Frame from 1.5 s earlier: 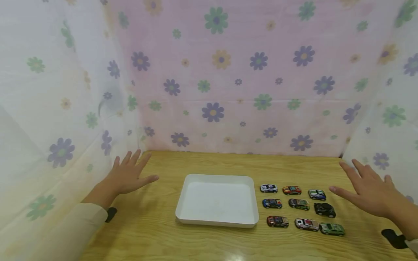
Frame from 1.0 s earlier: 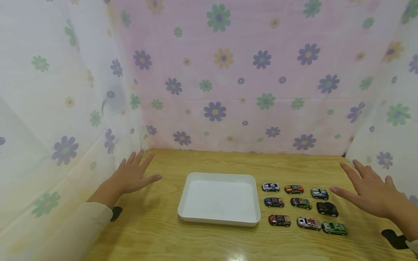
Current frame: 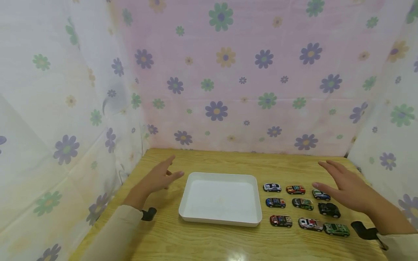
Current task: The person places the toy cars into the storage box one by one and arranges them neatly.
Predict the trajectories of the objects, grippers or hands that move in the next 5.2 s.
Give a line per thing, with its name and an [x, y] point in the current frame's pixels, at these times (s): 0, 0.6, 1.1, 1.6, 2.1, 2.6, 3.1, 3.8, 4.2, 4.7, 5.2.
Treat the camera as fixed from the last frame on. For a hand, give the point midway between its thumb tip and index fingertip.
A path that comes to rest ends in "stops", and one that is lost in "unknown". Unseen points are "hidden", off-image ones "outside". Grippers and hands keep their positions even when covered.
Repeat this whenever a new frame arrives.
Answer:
white and blue toy car: [272, 188] [272, 188] [272, 188] [272, 188] [272, 188] [272, 188] [272, 188] [272, 187] [272, 187] [271, 186] [268, 180]
left hand: [175, 164] [182, 172] [185, 176] [186, 180] stops
right hand: [312, 173] [299, 169] [288, 169] [274, 173] [271, 178] [270, 183] [269, 185] [268, 186] [269, 186] [268, 185] [265, 180]

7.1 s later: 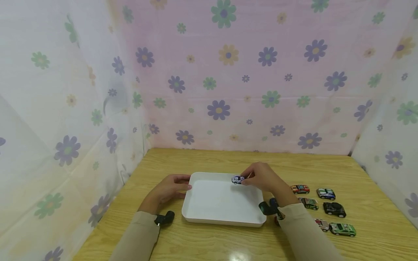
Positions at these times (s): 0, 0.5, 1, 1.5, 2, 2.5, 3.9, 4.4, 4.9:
white and blue toy car: [239, 180] [234, 185] [230, 186] [227, 187] [220, 187] [213, 187] [204, 186] stops
right hand: [237, 180] [232, 185] [227, 187] [224, 188] [218, 189] [211, 189] [202, 188] [204, 186] [211, 179]

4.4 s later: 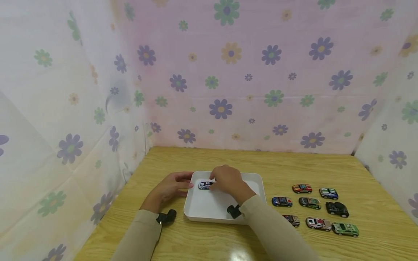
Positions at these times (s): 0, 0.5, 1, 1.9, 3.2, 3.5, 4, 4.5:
right hand: [206, 185] [213, 179] [234, 179] [272, 189] [281, 201] [281, 203] [281, 203] [280, 197]

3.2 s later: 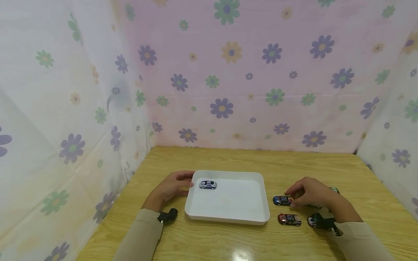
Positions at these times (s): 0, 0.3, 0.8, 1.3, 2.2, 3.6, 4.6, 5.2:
blue and orange toy car: [283, 201] [283, 201] [282, 201] [282, 197] [275, 191] [245, 184] [228, 189] [222, 192]
right hand: [283, 200] [283, 202] [282, 202] [281, 196] [275, 192] [247, 187] [228, 190] [221, 193]

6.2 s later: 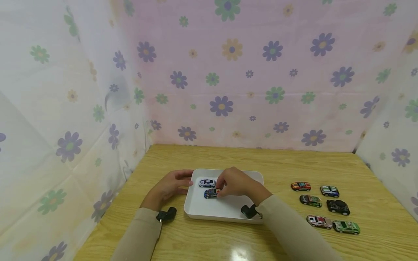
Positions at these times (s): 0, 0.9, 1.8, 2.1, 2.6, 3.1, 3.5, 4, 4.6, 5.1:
right hand: [212, 194] [207, 195] [206, 195] [206, 195] [208, 193] [215, 190] [224, 191] [240, 191] [263, 196] [279, 204]

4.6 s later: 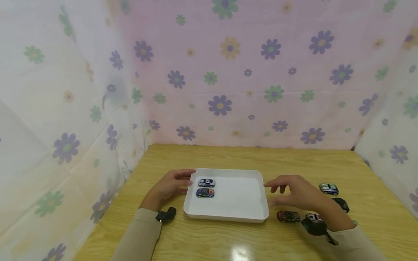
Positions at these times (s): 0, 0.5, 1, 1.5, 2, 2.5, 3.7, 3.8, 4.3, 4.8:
red and black toy car: [289, 217] [289, 217] [289, 217] [290, 217] [288, 216] [285, 217] [273, 205] [270, 204] [259, 203] [251, 201]
right hand: [263, 195] [278, 203] [287, 215] [286, 217] [285, 218] [284, 218] [272, 207] [269, 207] [258, 205] [249, 203]

